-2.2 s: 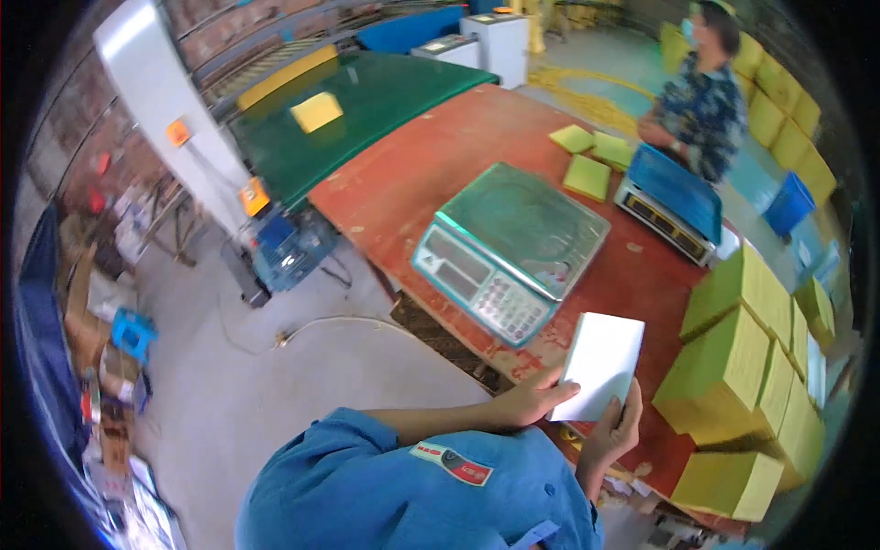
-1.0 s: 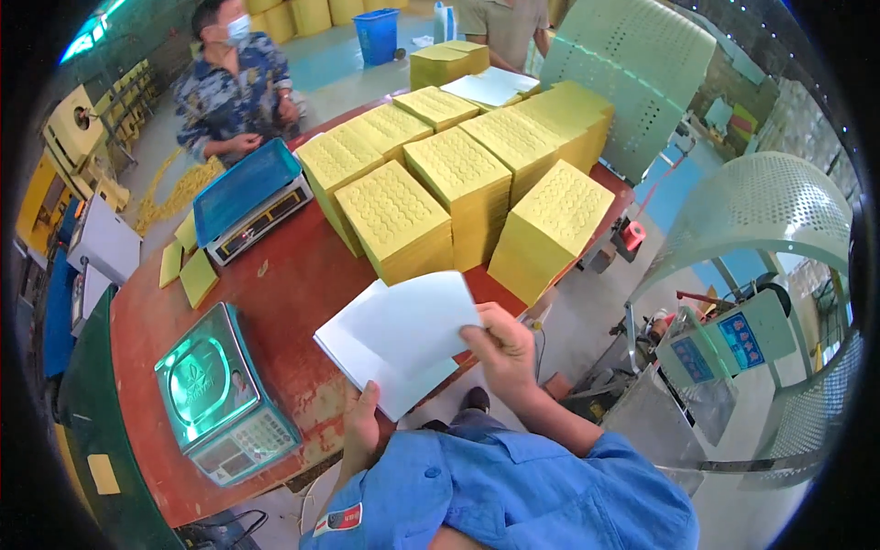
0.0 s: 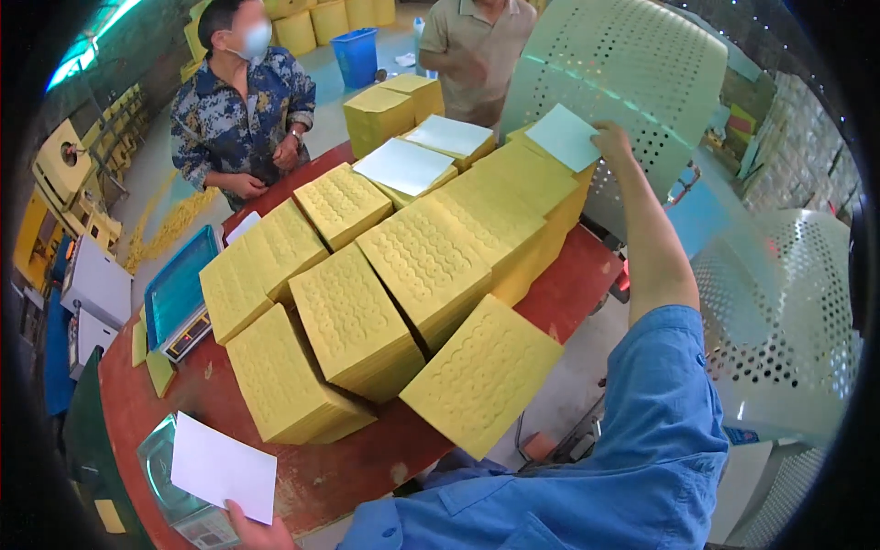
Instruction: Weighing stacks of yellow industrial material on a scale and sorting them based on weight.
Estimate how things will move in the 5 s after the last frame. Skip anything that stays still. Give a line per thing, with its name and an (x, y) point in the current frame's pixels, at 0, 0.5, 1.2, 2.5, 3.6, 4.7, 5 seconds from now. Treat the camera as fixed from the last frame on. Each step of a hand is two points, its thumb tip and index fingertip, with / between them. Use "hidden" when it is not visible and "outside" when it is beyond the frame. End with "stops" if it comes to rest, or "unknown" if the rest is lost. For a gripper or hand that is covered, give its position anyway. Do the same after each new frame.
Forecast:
stack of white paper sheets: (224, 467) (248, 470) (214, 486) (233, 453) (263, 434) (297, 430) (277, 437)
white paper sheet: (565, 137) (549, 140) (546, 158) stops
white paper sheet: hidden hidden hidden hidden (289, 411) (520, 173) (509, 190)
left hand: (229, 501)/(232, 481) (268, 512)/(246, 499) (236, 516)/(221, 480) (252, 485)/(236, 444) (263, 452)/(277, 453) (273, 461)/(273, 430) (262, 461)/(254, 419)
right hand: (590, 138)/(590, 126) (575, 139)/(574, 121) (249, 473)/(193, 438) (251, 443)/(250, 427) (302, 405)/(308, 396) (520, 146)/(510, 126) (333, 427)/(284, 371)

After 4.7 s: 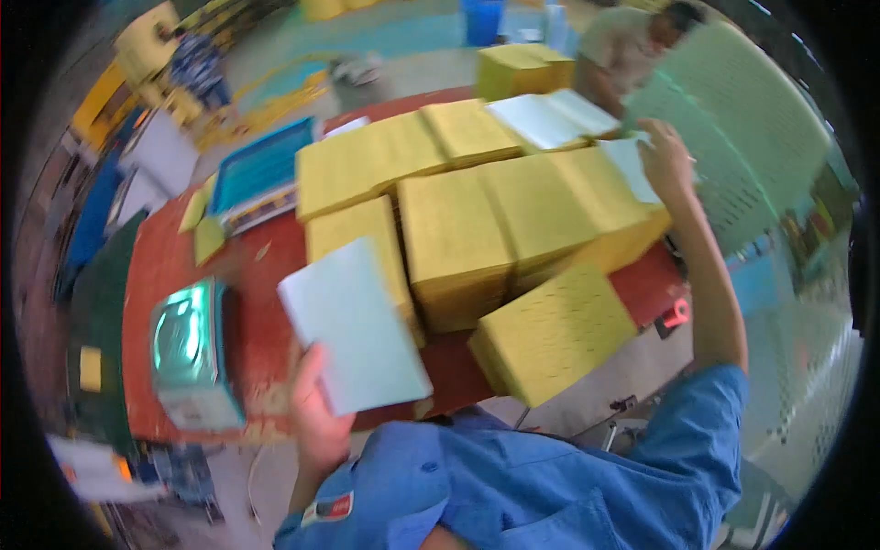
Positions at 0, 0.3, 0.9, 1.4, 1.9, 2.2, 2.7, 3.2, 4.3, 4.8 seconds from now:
stack of white paper sheets: (353, 326) (341, 322) (278, 342) (285, 338) (311, 335) (336, 311) (294, 392) (281, 388) (283, 384) (290, 388)
left hand: (316, 350)/(325, 319) (312, 343)/(316, 299) (256, 359)/(266, 316) (255, 352)/(266, 315) (276, 347)/(259, 292) (307, 369)/(263, 314) (275, 417)/(293, 329) (256, 384)/(298, 362) (269, 391)/(289, 361) (281, 396)/(295, 365)
right hand: (642, 144)/(638, 123) (408, 328)/(388, 251) (343, 361)/(317, 294) (348, 364)/(325, 310) (367, 353)/(372, 293) (384, 331)/(386, 298) (308, 416)/(303, 389) (303, 420)/(298, 383) (298, 426)/(301, 368) (305, 425)/(313, 370)

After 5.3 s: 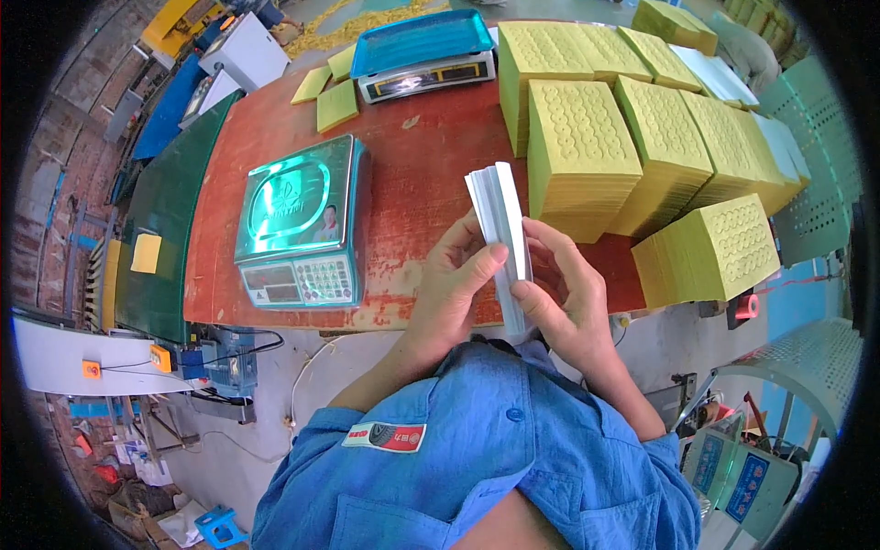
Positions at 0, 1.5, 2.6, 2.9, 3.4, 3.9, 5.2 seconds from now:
stack of white paper sheets: (502, 241) (520, 228) (579, 157) (576, 170) (566, 187) (495, 274) (482, 247)
white paper sheet: hidden hidden (752, 141) (752, 146) (749, 146) (771, 114) (464, 286)
left hand: (503, 250)/(506, 219) (489, 253)/(477, 196) (570, 164)/(566, 145) (563, 174)/(562, 156) (557, 193)/(553, 175) (481, 281)/(480, 260) (470, 288)/(474, 287)
right hand: (515, 288)/(533, 226) (576, 247)/(579, 248) (764, 140)/(760, 144) (763, 148)/(763, 153) (759, 144)/(760, 150) (783, 125)/(781, 131) (482, 309)/(491, 301)

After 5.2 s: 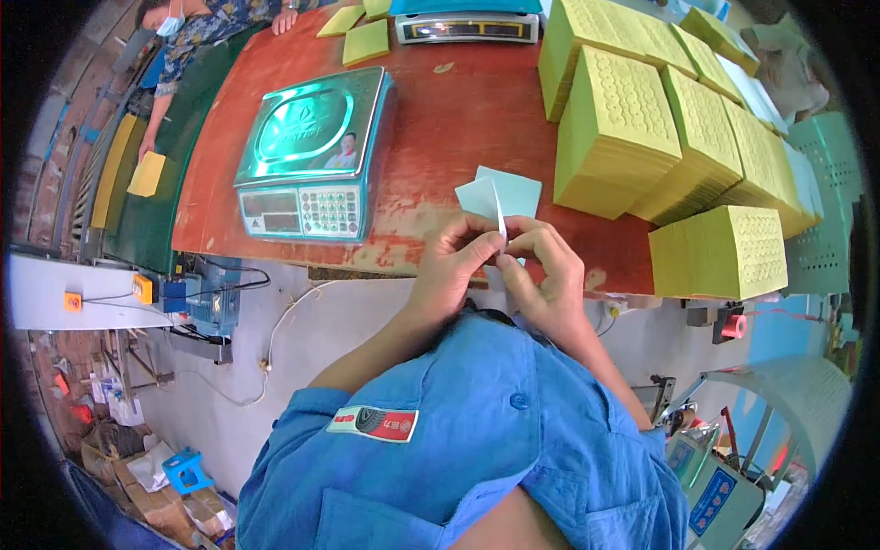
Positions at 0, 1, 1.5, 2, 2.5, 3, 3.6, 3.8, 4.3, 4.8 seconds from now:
white paper sheet: (499, 227) (513, 248) (535, 233) (789, 140) (773, 170) (769, 167) (776, 159) stops
white paper sheet: hidden hidden (513, 231) (502, 185) (510, 173) (528, 169) (645, 171) (661, 179) (749, 135) (734, 141)
left hand: (495, 235)/(498, 236) (507, 239)/(505, 237) (510, 240)/(508, 246) (471, 195)/(472, 201) (495, 176)/(497, 179) (518, 163)/(518, 174) (624, 142)/(629, 146) (643, 156)/(644, 161) (593, 157)/(601, 154) (457, 205)/(448, 190)
right hand: (506, 260)/(516, 252) (522, 247)/(518, 251) (549, 238)/(546, 242) (813, 159)/(805, 166) (790, 173)/(789, 176) (786, 169)/(787, 171) (758, 163)/(723, 150) (729, 195)/(712, 185) (777, 145)/(772, 148) (763, 148)/(766, 138)

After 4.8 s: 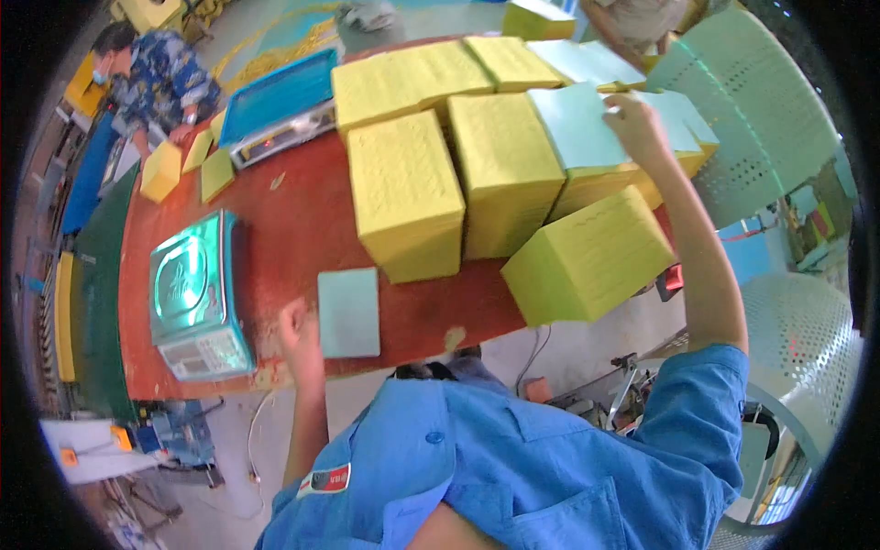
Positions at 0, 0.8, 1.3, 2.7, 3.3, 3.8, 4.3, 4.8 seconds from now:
stack of white paper sheets: (349, 312) (352, 321) (335, 350) (316, 337) (320, 336) (318, 331) (344, 331) (340, 311)
left hand: (311, 314)/(302, 302) (349, 350)/(335, 330) (338, 375)/(351, 379) (332, 335)/(334, 332) (331, 338)/(339, 337) (342, 332)/(346, 333) (341, 336)/(345, 339) (329, 334)/(331, 341)
right hand: (608, 117)/(611, 103) (383, 337)/(382, 308) (374, 357)/(364, 330) (337, 351)/(340, 318) (349, 345)/(348, 316) (353, 352)/(351, 318) (378, 335)/(375, 311) (353, 344)/(353, 322)

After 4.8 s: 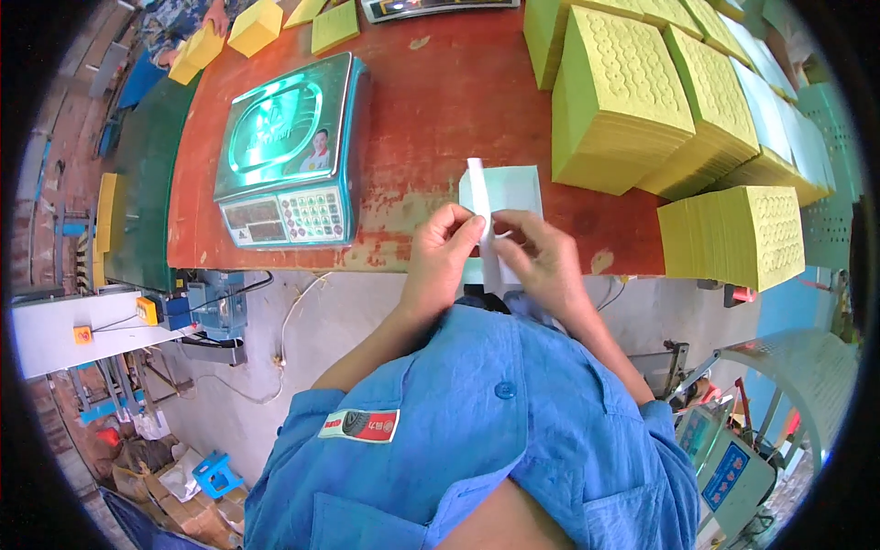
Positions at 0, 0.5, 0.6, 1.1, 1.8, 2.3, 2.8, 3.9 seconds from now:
white paper sheet: (483, 224) (489, 218) (491, 219) (506, 224) (502, 218) (507, 215) stops
left hand: (477, 220)/(475, 230) (445, 205)/(436, 195) (447, 208)/(442, 197) (475, 204)/(477, 192) (528, 253)/(510, 207) (514, 239)/(503, 214) (524, 233)/(511, 216) (527, 241)/(522, 231)
right hand: (504, 240)/(507, 214) (538, 230)/(536, 234) (545, 230)/(544, 235) (547, 234)/(549, 236) (529, 254)/(523, 223) (522, 250)/(521, 220) (531, 244)/(542, 209) (542, 244)/(545, 224)

